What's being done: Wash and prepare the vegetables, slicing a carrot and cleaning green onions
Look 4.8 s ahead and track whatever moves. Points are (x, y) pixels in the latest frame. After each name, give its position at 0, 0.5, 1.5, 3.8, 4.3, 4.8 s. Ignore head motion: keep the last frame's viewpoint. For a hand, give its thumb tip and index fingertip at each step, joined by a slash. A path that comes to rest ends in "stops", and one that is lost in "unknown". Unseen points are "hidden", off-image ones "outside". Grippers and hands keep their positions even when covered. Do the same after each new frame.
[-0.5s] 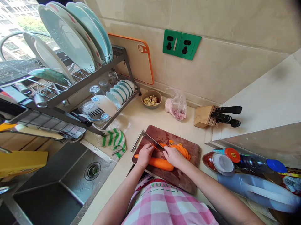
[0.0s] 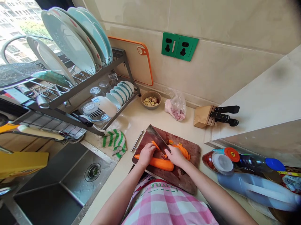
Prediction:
cleaver with black handle: (159, 139) (181, 143) (179, 167) hidden hidden (195, 175)
pile of carrot slices: (182, 151) (173, 152) (186, 152) (177, 153) stops
pale blue plate: (69, 43) (69, 43) (69, 43) (77, 35) (140, 117) (136, 119)
left hand: (156, 148)/(158, 149) (166, 146)/(170, 146) (186, 167)/(189, 165) (58, 3)/(59, 22) (134, 121)/(132, 119) (132, 124)/(131, 123)
right hand: (166, 149)/(165, 150) (186, 156)/(184, 159) (190, 179)/(188, 174) unknown

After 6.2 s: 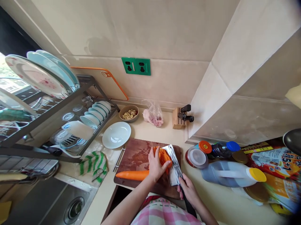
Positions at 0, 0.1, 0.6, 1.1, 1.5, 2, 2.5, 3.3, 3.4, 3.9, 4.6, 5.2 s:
cleaver with black handle: (174, 166) (171, 166) (169, 157) (132, 145) (121, 134) (123, 136) (145, 147) (171, 164) (170, 161) (170, 166) (164, 167) (151, 161)
long carrot: (136, 176) (136, 176) (136, 176) (136, 176) (136, 176) (136, 176) (136, 176) (136, 176) (136, 176) (140, 175) (134, 168) (133, 169)
pile of carrot slices: (164, 158) (163, 157) (167, 154) (130, 137) (118, 130) (113, 135) (116, 135) stops
single carrot slice: hidden hidden hidden (159, 143) (159, 143) (159, 143) (146, 139) (126, 133) (123, 132) hidden hidden hidden
left hand: (169, 161)/(159, 147) (171, 162)/(162, 148) (175, 159)/(171, 147) (135, 139)/(133, 131) (119, 130)/(118, 126) (122, 132)/(124, 126) (127, 134)/(129, 129) (141, 137)/(142, 137) (125, 134)/(126, 133) (141, 181)/(145, 169) (152, 166)/(153, 166) (152, 167)/(154, 166)
right hand: (178, 176)/(178, 180) (174, 175)/(174, 178) (173, 171)/(174, 174) (131, 150)/(134, 152) (121, 138)/(122, 140) (121, 141)/(123, 143) (147, 155)/(150, 158) (175, 174)/(176, 178) (174, 174)/(175, 178) (173, 178)/(175, 183) (173, 182)/(170, 178) (161, 173)/(160, 175)

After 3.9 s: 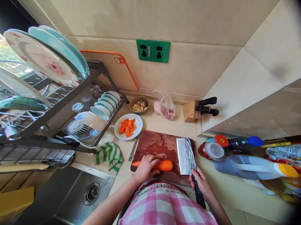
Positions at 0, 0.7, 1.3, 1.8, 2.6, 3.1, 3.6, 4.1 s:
cleaver with black handle: (187, 157) (179, 159) (167, 152) (166, 150) (165, 150) stops
long carrot: (154, 165) (148, 159) stops
left hand: (159, 171)/(162, 160) (168, 158)/(169, 157) (169, 158)/(170, 157) (168, 158)/(169, 158) (168, 159)/(169, 160) stops
right hand: (191, 169)/(192, 173) (190, 173)/(187, 169) (179, 165)/(177, 166) (177, 163)/(175, 163) (175, 163)/(174, 163) stops

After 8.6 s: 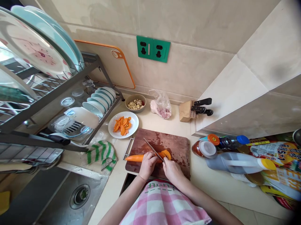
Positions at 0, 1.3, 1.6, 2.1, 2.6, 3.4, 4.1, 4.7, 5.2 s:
left hand: (158, 159)/(159, 159) (156, 159)/(158, 160) (156, 159)/(158, 160) (156, 159)/(158, 160) (155, 159)/(157, 159) (155, 159)/(156, 160) (154, 159)/(156, 160) (153, 159)/(155, 160) (152, 162)/(154, 158)

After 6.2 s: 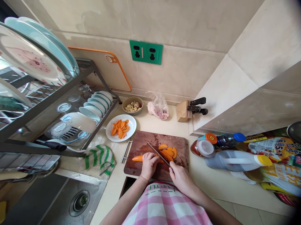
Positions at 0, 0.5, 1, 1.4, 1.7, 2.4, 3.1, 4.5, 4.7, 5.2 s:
cleaver with black handle: (159, 154) (157, 150) (155, 151) (155, 151) (157, 152) (155, 153) (153, 150) (151, 152) (152, 150) (152, 148)
right hand: (172, 169)/(169, 169) (166, 162)/(166, 163) (165, 163)/(164, 163) (166, 164)/(165, 165) (168, 164)/(167, 166) (166, 165)/(165, 166) (163, 161)/(162, 162) (163, 164)/(161, 164) (162, 162)/(161, 162) (161, 161)/(161, 162)

